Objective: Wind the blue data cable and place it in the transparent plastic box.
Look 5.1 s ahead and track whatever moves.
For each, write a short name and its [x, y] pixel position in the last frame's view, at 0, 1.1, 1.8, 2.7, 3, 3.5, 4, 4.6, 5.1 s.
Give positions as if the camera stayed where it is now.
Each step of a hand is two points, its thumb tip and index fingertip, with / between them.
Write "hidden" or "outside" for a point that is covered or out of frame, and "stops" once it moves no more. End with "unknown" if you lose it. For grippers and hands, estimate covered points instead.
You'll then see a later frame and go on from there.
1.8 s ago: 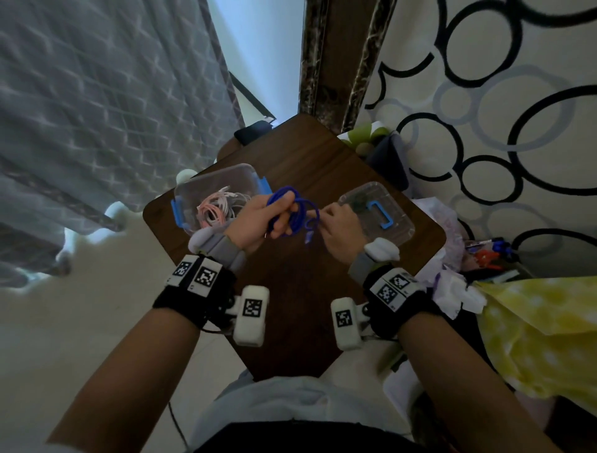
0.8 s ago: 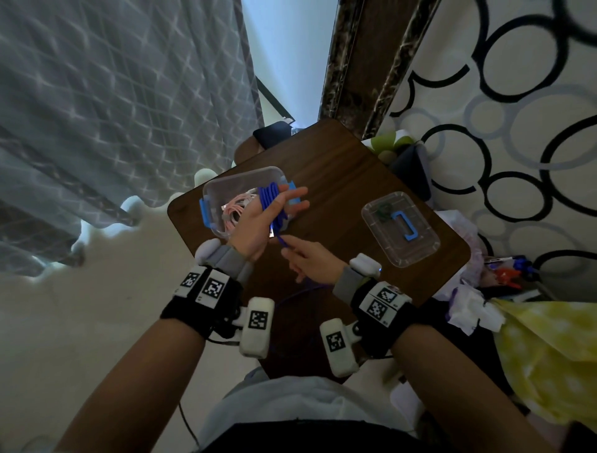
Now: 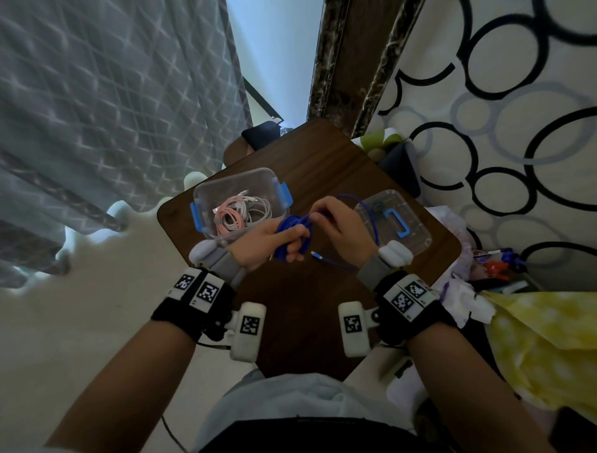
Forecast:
blue data cable: [294, 234] [282, 225] [276, 239] [268, 205] [280, 221] [295, 232] [309, 218] [366, 252] [348, 258]
left hand: [301, 226]/[309, 236] [295, 233]/[288, 235] [282, 224]/[287, 236] [287, 215]/[286, 213] [292, 218]/[300, 225] [296, 214]/[301, 237] [319, 206]/[328, 207] [359, 228]/[374, 254] [339, 235]/[350, 250]
right hand: [311, 213]/[310, 215] [294, 251]/[295, 256] [308, 220]/[304, 230] [285, 236]/[284, 236] [297, 224]/[296, 225] [301, 209]/[302, 204] [327, 276]/[319, 275] [367, 241]/[374, 240] [346, 236]/[344, 237]

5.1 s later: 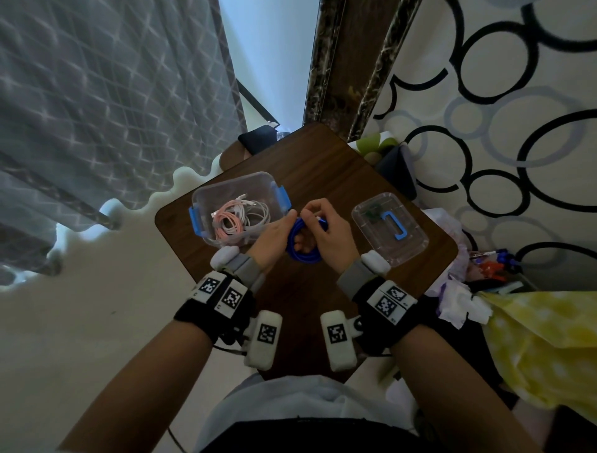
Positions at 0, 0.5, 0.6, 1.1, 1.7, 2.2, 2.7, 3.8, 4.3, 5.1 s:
blue data cable: [305, 241] [284, 247] [277, 248] [244, 228] [206, 212] [200, 220] [205, 233] [216, 269] [222, 268] [238, 264]
green cable tie strap: [372, 213] [372, 213] [372, 213] [372, 213] [343, 178] [319, 149] [261, 176] [223, 216] [233, 214] [242, 212]
left hand: [296, 210]/[308, 231] [277, 216]/[286, 236] [272, 218]/[285, 236] [235, 206]/[245, 211] [194, 188]/[213, 181] [190, 193]/[201, 187] [203, 207]/[214, 177] [208, 233]/[215, 246] [218, 262]/[235, 240] [234, 247]/[244, 233]
right hand: [304, 212]/[303, 213] [283, 217]/[280, 224] [276, 219]/[275, 226] [257, 191]/[253, 194] [302, 149]/[308, 147] [312, 153]/[316, 153] [247, 167]/[239, 168] [204, 246]/[203, 234] [214, 240]/[214, 236] [227, 232]/[234, 227]

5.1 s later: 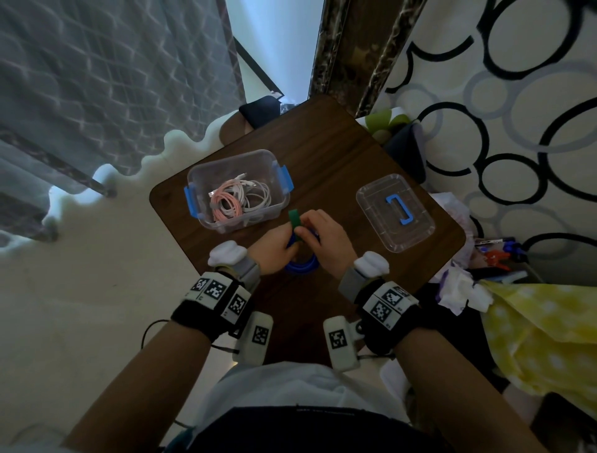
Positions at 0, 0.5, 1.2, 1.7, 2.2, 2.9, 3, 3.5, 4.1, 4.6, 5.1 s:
blue data cable: [302, 256] [304, 246] [298, 238] [295, 239] [305, 247] [300, 243] [300, 244] [300, 246] [250, 216] [242, 230] [306, 227]
green cable tie strap: [295, 221] [300, 215] [298, 216] [299, 222] [300, 228] [302, 231] [302, 231] [296, 224] [241, 197] [238, 213] hidden
left hand: [301, 241]/[306, 232] [295, 223]/[307, 225] [299, 223]/[303, 213] [295, 227]/[290, 204] [302, 232]/[296, 220] [299, 233]/[297, 225] [300, 235]/[297, 227] [297, 237]/[299, 231] [242, 207]/[240, 203] [239, 217]/[235, 215] [309, 214]/[306, 211]
right hand: [298, 228]/[299, 226] [303, 221]/[304, 222] [300, 211]/[299, 211] [295, 210]/[299, 220] [301, 218]/[303, 233] [312, 238]/[307, 227] [311, 238]/[304, 229] [294, 224]/[290, 223] [236, 189]/[237, 191] [233, 204]/[238, 203] [310, 205]/[309, 211]

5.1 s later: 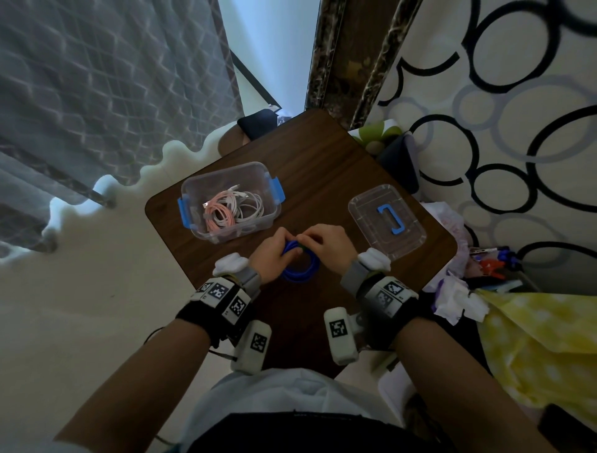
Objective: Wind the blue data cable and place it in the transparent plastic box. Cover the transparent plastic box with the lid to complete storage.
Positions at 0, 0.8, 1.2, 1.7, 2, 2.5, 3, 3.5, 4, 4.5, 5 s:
blue data cable: [299, 262] [361, 227] [272, 220] [207, 242] [220, 215] stops
transparent lid with blue handle: [387, 221] [387, 221] [387, 221] [387, 221] [387, 221] [242, 189] [233, 168] [196, 206] [212, 207] [202, 200] [261, 148]
transparent plastic box with blue latches: [230, 202] [230, 202] [258, 228] [184, 245] [171, 231] [171, 231] [171, 231] [171, 231] [171, 231] [187, 223] [200, 221]
left hand: [301, 247]/[297, 242] [323, 214]/[324, 208] [210, 240]/[193, 217] [148, 246]/[139, 227] [216, 227]/[216, 203] [195, 200]/[170, 179] [168, 183]/[159, 197] [159, 233]/[148, 243] [177, 238]/[156, 221] [165, 232]/[151, 215] [160, 226]/[146, 208]
right hand: [300, 236]/[301, 241] [366, 224]/[363, 221] [275, 236]/[267, 218] [225, 237]/[223, 233] [290, 231]/[286, 219] [262, 223]/[275, 203] [278, 193]/[280, 167] [248, 200]/[244, 180] [260, 201]/[258, 175] [255, 193]/[251, 166] [275, 185]/[282, 167]

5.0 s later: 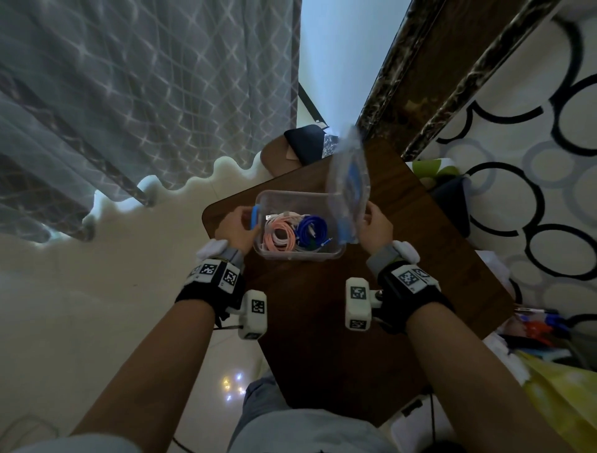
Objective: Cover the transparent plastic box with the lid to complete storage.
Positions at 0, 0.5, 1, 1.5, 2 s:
transparent lid with blue handle: [350, 184] [321, 211] [322, 205] [310, 198] [314, 192]
transparent plastic box with blue latches: [300, 225] [323, 216] [323, 209] [310, 203] [314, 197]
left hand: [261, 225]/[254, 210] [286, 212]/[274, 205] [282, 211]/[256, 192] [273, 209]/[259, 190] [270, 212]/[261, 199]
right hand: [357, 214]/[363, 202] [369, 212]/[366, 187] [367, 214]/[374, 195] [353, 211]/[363, 187] [361, 204]/[371, 181]

